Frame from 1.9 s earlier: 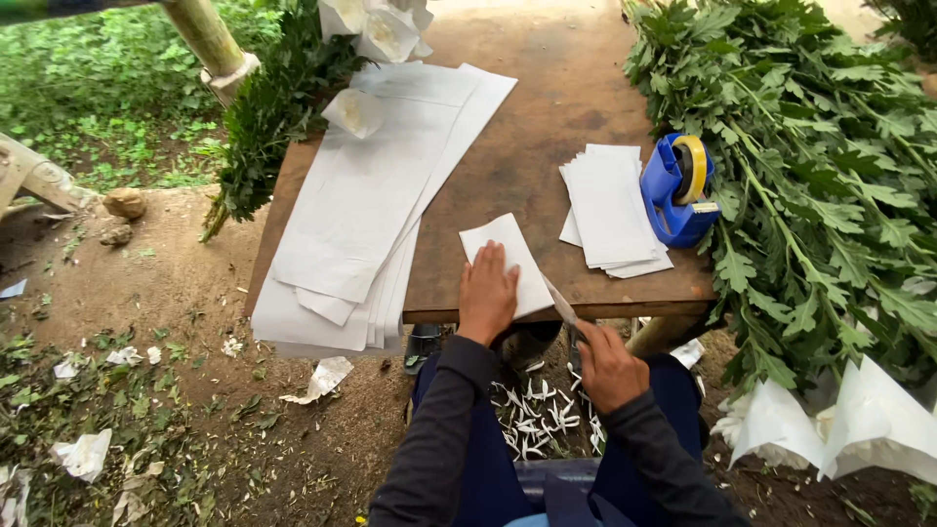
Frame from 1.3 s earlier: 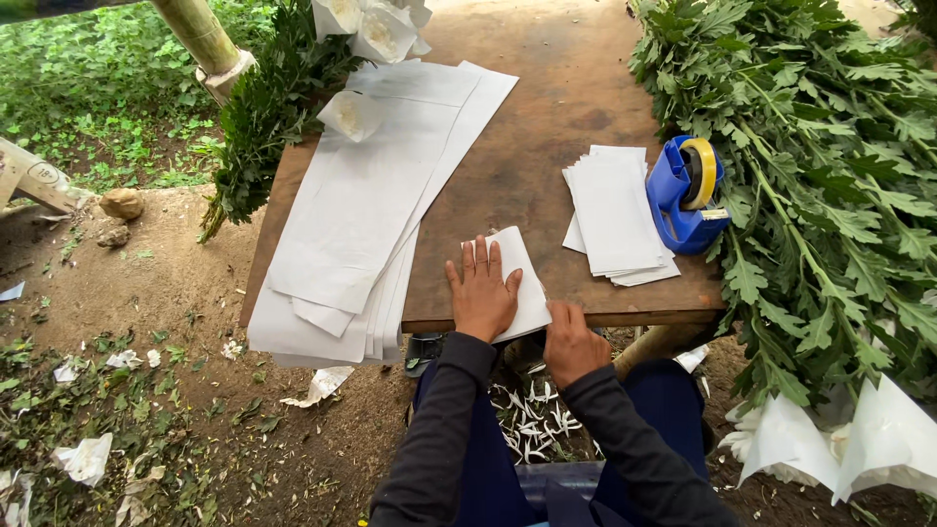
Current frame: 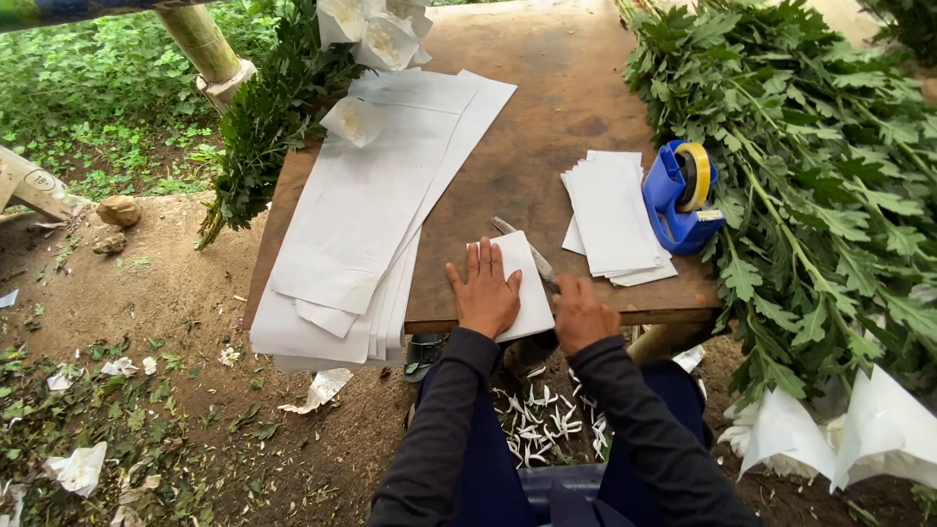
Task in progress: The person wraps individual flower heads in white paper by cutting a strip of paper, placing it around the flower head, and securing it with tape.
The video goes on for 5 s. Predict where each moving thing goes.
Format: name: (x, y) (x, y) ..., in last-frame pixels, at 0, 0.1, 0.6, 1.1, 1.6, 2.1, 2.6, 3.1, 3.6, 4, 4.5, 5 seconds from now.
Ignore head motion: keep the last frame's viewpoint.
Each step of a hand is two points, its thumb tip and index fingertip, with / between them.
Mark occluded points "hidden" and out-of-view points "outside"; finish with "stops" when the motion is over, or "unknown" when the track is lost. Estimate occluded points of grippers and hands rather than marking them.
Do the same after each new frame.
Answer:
folded white paper: (518, 285) (522, 282) (511, 284) (474, 286) (503, 296) (501, 320) (499, 280) (570, 183) hidden hidden hidden hidden
metal knife: (539, 261) (553, 267) (543, 225) (546, 232) (546, 232) (546, 232) (546, 232) (546, 232) (546, 232) (533, 237) (390, 213) (372, 246)
stack of small white paper strips: (615, 217) (615, 217) (615, 217) (615, 217) (604, 207) (587, 202) (603, 161) (634, 138) (607, 182) (619, 201) stops
left hand: (521, 269)/(496, 247) (521, 269)/(496, 246) (507, 331)/(519, 291) (460, 315)/(468, 311) (488, 325)/(466, 319) (488, 358)/(485, 339) (493, 294)/(480, 262) (574, 213)/(561, 190) (591, 203)/(575, 191) (557, 282)/(542, 262) (379, 258)/(375, 242) (522, 285)/(513, 258)
right hand: (558, 296)/(562, 285) (576, 306)/(577, 293) (565, 253)/(568, 236) (615, 261)/(658, 244) (598, 232)/(640, 226) (576, 220)/(646, 194) (615, 181)/(631, 159) (631, 162)/(647, 142) (619, 206)/(633, 159) (569, 243)/(568, 224) (637, 387)/(629, 364) (923, 271)/(925, 251)

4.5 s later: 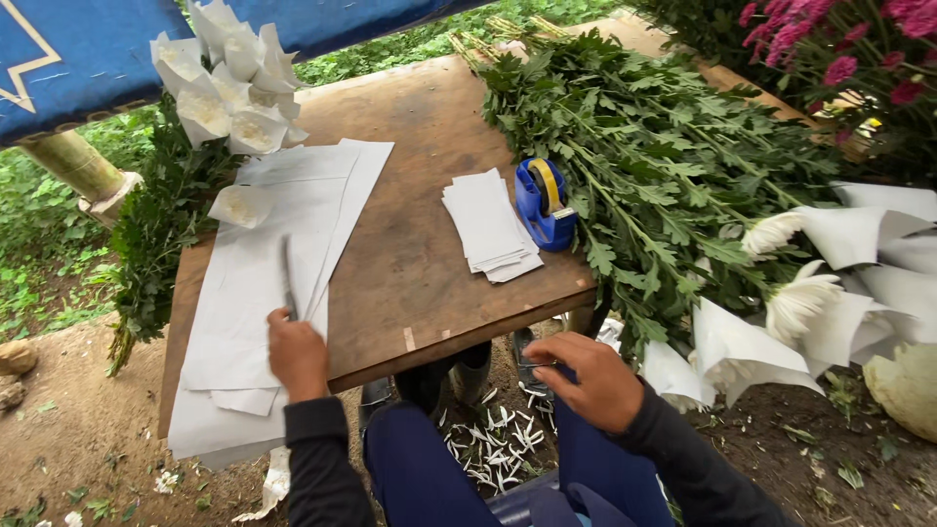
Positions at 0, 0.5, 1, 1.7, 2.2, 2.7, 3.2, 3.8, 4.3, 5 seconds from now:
metal knife: (288, 281) (279, 316) stops
stack of small white paper strips: (489, 222) (489, 222) (489, 222) (489, 222) (489, 222) (489, 222) (489, 222) (489, 222) (489, 222) (475, 195)
blue tape dispenser: (543, 203) (543, 203) (543, 203) (543, 203) (543, 203) (543, 203) (543, 203) (543, 203) (539, 199) (579, 193)
small bunch of white chrysanthemums: hidden hidden (644, 231) (657, 227) (642, 156) (455, 150) (398, 232) (406, 249) (411, 244) (404, 233)
large pile of leafy chrysanthemums: (659, 176) (659, 176) (659, 176) (659, 176) (659, 176) (659, 176) (659, 176) (679, 172) (664, 166) (664, 166)
paper-wrapped chrysanthemum: hidden hidden hidden hidden hidden hidden (446, 328) (467, 377) (494, 373) (507, 367)
left hand: (295, 327)/(288, 313) (432, 314)/(418, 293) (627, 259)/(620, 276) (634, 252)/(649, 251) (638, 187)/(648, 193) (470, 241)/(384, 280) (354, 281)/(363, 296) (392, 328)/(391, 322) (401, 305)/(360, 292) (407, 304)/(373, 300)
right hand: (537, 371)/(527, 353) (704, 216)/(705, 202) (702, 189)/(719, 201) (694, 210)/(702, 218) (724, 192)/(692, 157) (507, 169)/(506, 172) (544, 186)/(543, 201) (714, 230)/(715, 195) (538, 224)/(574, 211) (475, 239)/(490, 199)

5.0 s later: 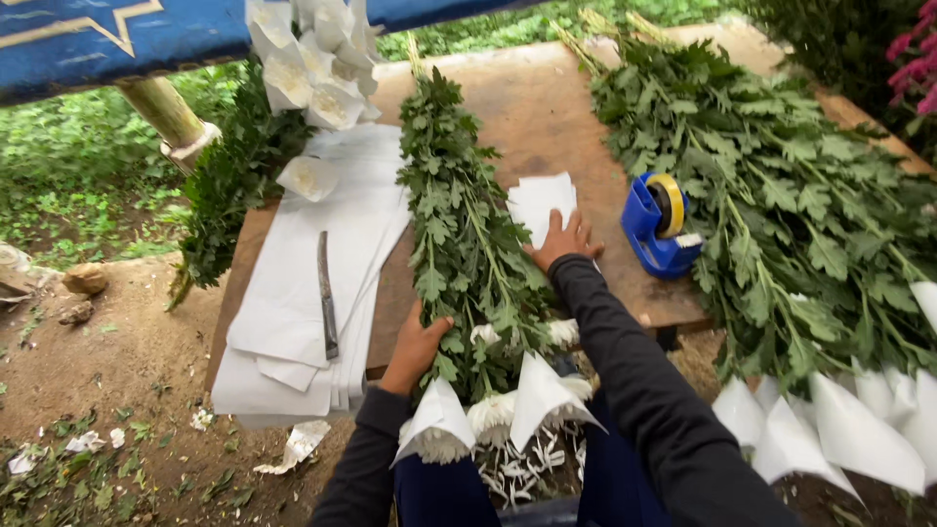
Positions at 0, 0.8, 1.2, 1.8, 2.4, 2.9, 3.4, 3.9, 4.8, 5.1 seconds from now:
stack of small white paper strips: (543, 209) (584, 242) (582, 256) (564, 323) stops
small bunch of white chrysanthemums: (468, 249) (471, 244) (466, 253) (454, 253) (451, 258) (447, 245) stops
paper-wrapped chrysanthemum: (546, 398) (557, 361) (551, 362) (548, 369) (514, 373) (482, 378) (409, 300) (566, 369) stops
single white chrysanthemum: hidden hidden hidden hidden hidden hidden (532, 305) (444, 352) (467, 318) (451, 278)
left hand: (454, 314)/(419, 299) (455, 294)/(439, 274) (441, 341)/(418, 288) (448, 340)/(453, 317) (540, 445)/(507, 387) (478, 315)/(477, 297) (396, 270)/(409, 264) (483, 269)/(492, 255) (444, 293)/(442, 276) (427, 259)/(445, 235)
right hand: (532, 252)/(556, 213) (577, 287)/(581, 257) (573, 279)/(567, 259) (517, 331)/(517, 283) (442, 344)/(427, 316) (495, 340)/(506, 343) (531, 289)/(513, 286) (441, 325)/(427, 323) (478, 266)/(477, 274) (514, 314)/(512, 318)

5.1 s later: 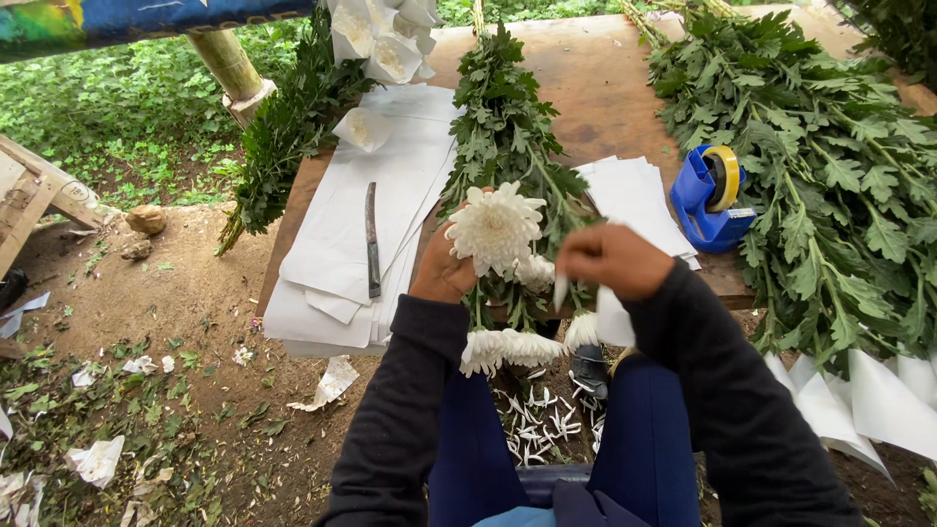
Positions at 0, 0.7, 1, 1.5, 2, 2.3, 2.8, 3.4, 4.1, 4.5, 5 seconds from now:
single white chrysanthemum: (493, 228) (524, 267) (524, 273) (510, 253) (445, 254) (449, 276) (488, 301) (511, 331) stops
single white paper strip: hidden hidden hidden hidden hidden hidden hidden hidden (634, 219) (577, 226) (503, 248)
left hand: (472, 208)/(491, 187) (510, 237)/(513, 223) (514, 242)/(514, 230) (491, 236)/(501, 220) (430, 227)/(460, 213) (433, 248)/(454, 229) (465, 270)/(472, 241) (490, 293)/(491, 267) (489, 295)/(492, 272) (477, 242)/(471, 216) (447, 274)/(452, 248)
right hand: (556, 259)/(553, 265) (533, 230)/(533, 227) (534, 220)/(534, 220) (576, 210)/(574, 216) (552, 243)/(548, 242) (505, 301)/(506, 302) (565, 250)/(561, 244) (639, 270)/(628, 253) (643, 249)/(639, 244) (618, 183)/(614, 175) (571, 193)/(571, 190)

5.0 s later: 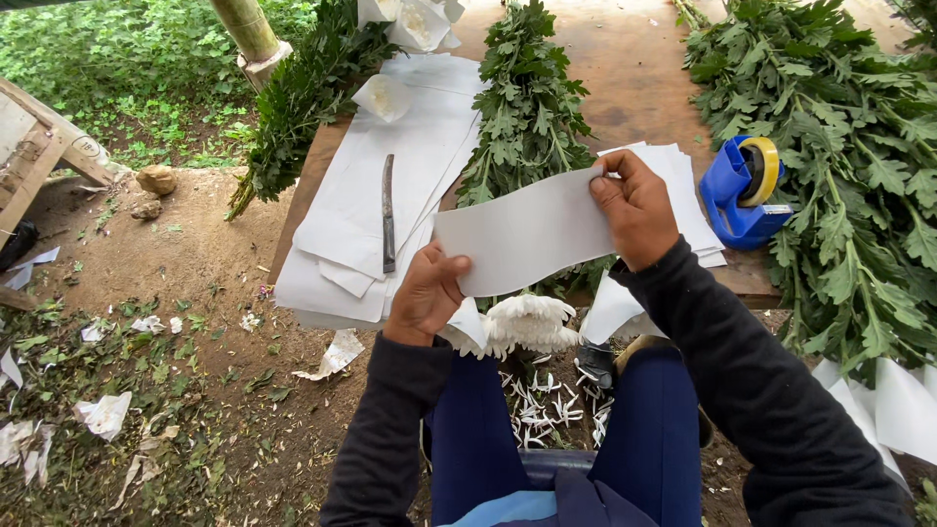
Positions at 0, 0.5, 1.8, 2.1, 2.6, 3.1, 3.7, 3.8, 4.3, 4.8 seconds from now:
single white chrysanthemum: (529, 319) (535, 308) (574, 288) (574, 303) (557, 303) (549, 299) (546, 275) (544, 272) (546, 317) (594, 271)
single white paper strip: (524, 233) (416, 252) (554, 301) (556, 307) (547, 301) (535, 286) (545, 298) (545, 298) (523, 321) (546, 297)
left hand: (466, 256)/(472, 230) (381, 271)/(376, 266) (523, 289)/(528, 281) (518, 288)/(528, 294) (497, 292)/(507, 297) (484, 269)/(491, 278) (526, 265)/(526, 264) (520, 266)/(519, 265) (497, 302)/(494, 300) (490, 281)/(494, 280)
right hand: (599, 180)/(600, 177) (530, 263)/(524, 281) (585, 243)/(557, 259) (586, 264)/(577, 259) (612, 288)/(603, 252) (594, 270)/(591, 256) (560, 257)/(554, 246) (563, 258)/(555, 247) (532, 283)/(533, 283) (578, 208)/(569, 231)

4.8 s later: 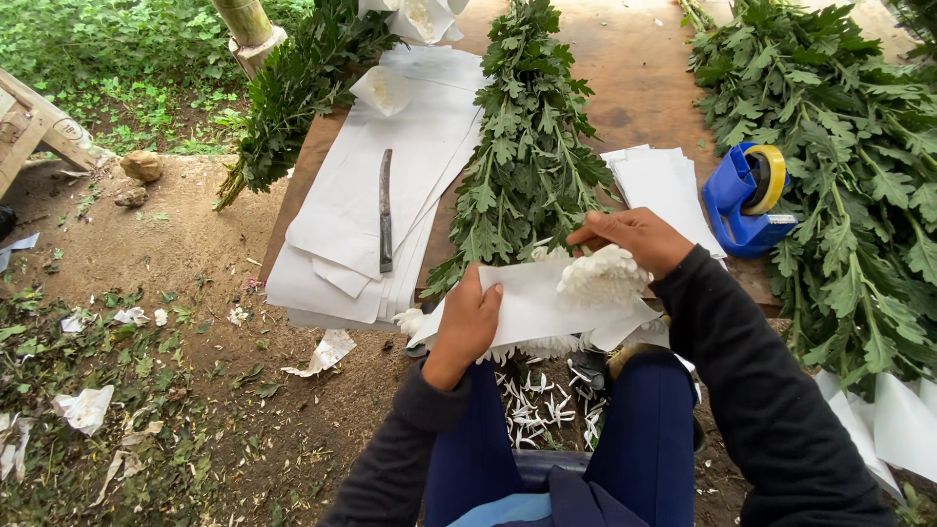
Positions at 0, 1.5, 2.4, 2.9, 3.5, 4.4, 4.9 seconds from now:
single white chrysanthemum: (602, 277) (573, 309) (555, 317) (561, 329) (559, 333) (559, 339) (550, 335)
single white paper strip: (549, 300) (547, 289) (556, 280) (558, 307) (559, 310) (559, 315) (549, 313)
left hand: (492, 283)/(496, 282) (498, 273)/(497, 273) (553, 281)/(550, 284) (543, 297)/(544, 301) (541, 301)/(538, 308) stops
right hand: (585, 211)/(574, 234) (609, 259)/(601, 243) (562, 289)/(551, 296) (808, 187)/(802, 182) (795, 222)/(792, 230) (713, 235)/(702, 233) (554, 296)/(554, 294)

